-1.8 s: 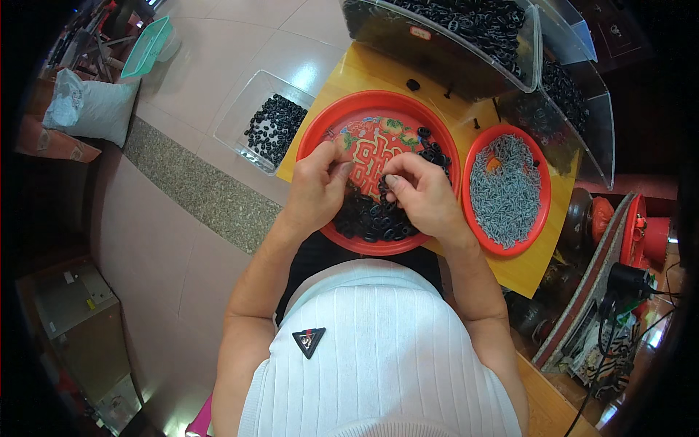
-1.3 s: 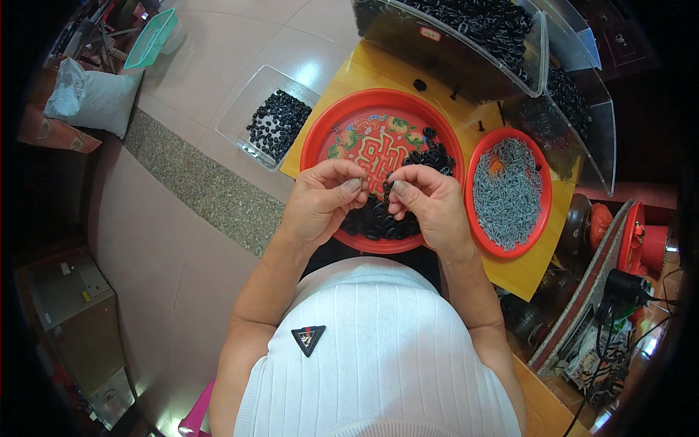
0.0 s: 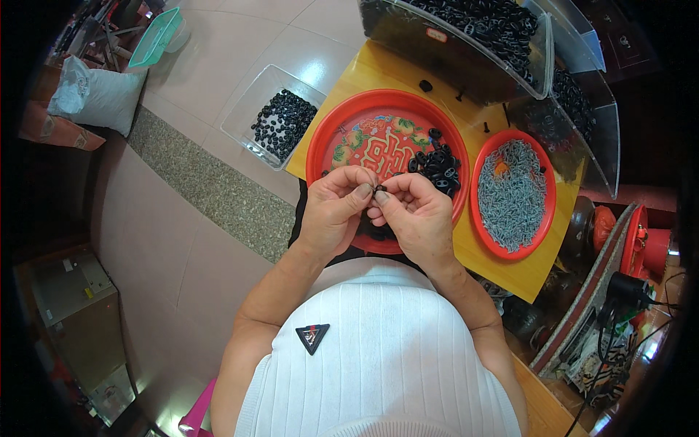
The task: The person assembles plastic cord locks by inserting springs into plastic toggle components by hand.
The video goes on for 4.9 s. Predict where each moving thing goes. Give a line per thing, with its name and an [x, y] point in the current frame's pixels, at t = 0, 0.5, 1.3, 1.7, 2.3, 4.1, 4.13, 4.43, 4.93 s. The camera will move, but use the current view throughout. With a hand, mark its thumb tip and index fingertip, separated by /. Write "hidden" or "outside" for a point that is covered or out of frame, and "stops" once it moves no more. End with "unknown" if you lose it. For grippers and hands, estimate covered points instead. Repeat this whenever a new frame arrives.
small black plastic plunger: [380, 189] [396, 179] [417, 188] [410, 192] [394, 194] [392, 195] [392, 195] hidden hidden
small metal spring: [374, 189] [390, 182] [408, 189] [404, 194] [386, 196] hidden hidden hidden hidden
black oval cord lock housing: hidden hidden [358, 184] [364, 186] [373, 190] [385, 195] [387, 195] hidden hidden
left hand: [366, 188]/[369, 182] [368, 177]/[369, 166] [344, 199]/[352, 190] [361, 192]/[365, 176] [364, 194]/[372, 173] [386, 207]/[389, 177] [387, 207]/[389, 174] [330, 189]/[328, 164] [336, 200]/[335, 188]
right hand: [381, 194]/[380, 189] [397, 183]/[397, 179] [419, 190]/[417, 186] [413, 194]/[411, 189] [394, 195]/[394, 193] [395, 196]/[394, 193] [398, 195]/[397, 194] [593, 132]/[587, 128] [376, 175]/[376, 169]

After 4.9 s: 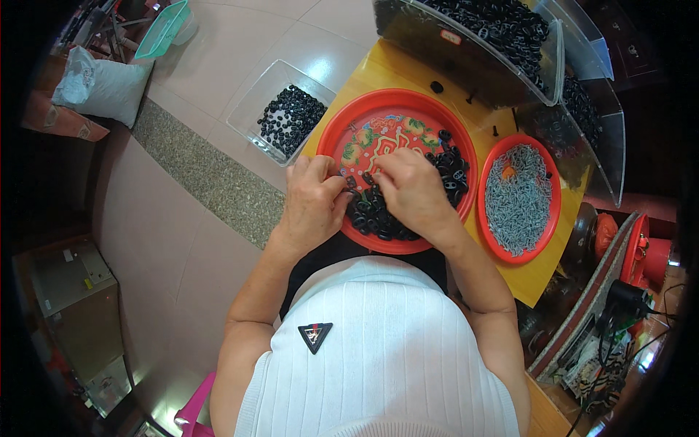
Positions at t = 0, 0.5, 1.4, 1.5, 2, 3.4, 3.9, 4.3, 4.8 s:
small black plastic plunger: hidden hidden hidden hidden hidden [413, 180] [405, 195] [396, 195] [398, 195]
small metal spring: hidden hidden hidden hidden hidden [389, 178] [383, 187] [387, 193] [390, 194]
left hand: [344, 198]/[343, 186] [332, 189]/[336, 178] [350, 140]/[352, 127] [350, 142]/[353, 127] [367, 148]/[370, 133] [380, 180]/[381, 176] [372, 184]/[379, 179] [377, 187]/[384, 185] [379, 190]/[386, 184]
right hand: [385, 175]/[385, 169] [395, 174]/[396, 170] [421, 200]/[417, 192] [419, 201]/[414, 194] [410, 203]/[405, 197] [420, 190]/[417, 185] [410, 196]/[402, 186] [396, 201]/[396, 184] [399, 201]/[404, 190]

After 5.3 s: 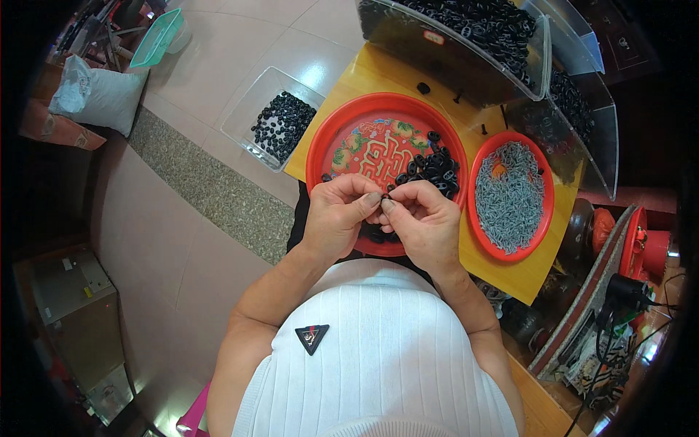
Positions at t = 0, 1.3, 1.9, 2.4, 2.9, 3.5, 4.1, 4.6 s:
small black plastic plunger: [386, 197] [438, 196] [405, 205] [392, 200] [394, 202] [395, 200] [395, 203] [392, 205]
small metal spring: hidden [431, 193] [400, 200] [389, 195] [389, 197] [389, 196] hidden hidden
left hand: [375, 194]/[378, 192] [336, 204]/[354, 191] [377, 197]/[380, 180] [382, 205]/[389, 188] [376, 200]/[383, 192] [366, 202]/[370, 177] [374, 213]/[382, 186] [382, 217]/[391, 192]
right hand: [387, 203]/[390, 197] [440, 198]/[440, 190] [414, 202]/[407, 194] [401, 199]/[395, 189] [402, 201]/[395, 192] [402, 199]/[397, 192] [396, 206]/[395, 201] [394, 207]/[394, 202]

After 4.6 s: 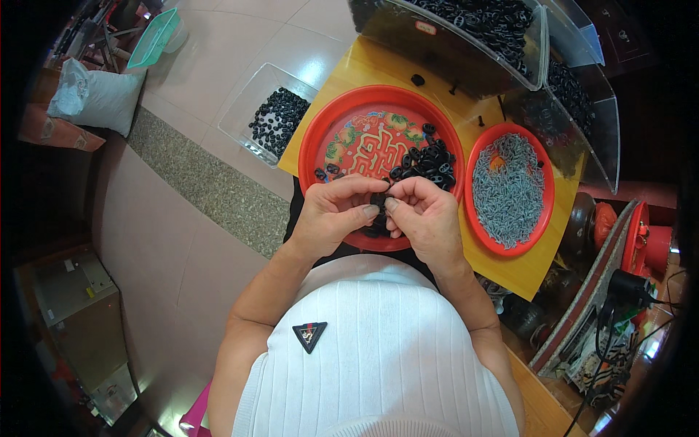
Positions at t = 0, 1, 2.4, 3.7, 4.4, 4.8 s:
small metal spring: hidden hidden hidden [368, 155] [371, 146] [378, 139]
left hand: [375, 212]/[384, 187] [378, 213]/[389, 190] [358, 153]/[365, 141] [362, 148]/[364, 161] [363, 145]/[365, 148] [365, 148]/[370, 148]
right hand: [388, 202]/[388, 196] [390, 205]/[391, 198] [397, 151]/[400, 145] [373, 155]/[375, 156] [377, 148]/[376, 146] [380, 143]/[377, 145]

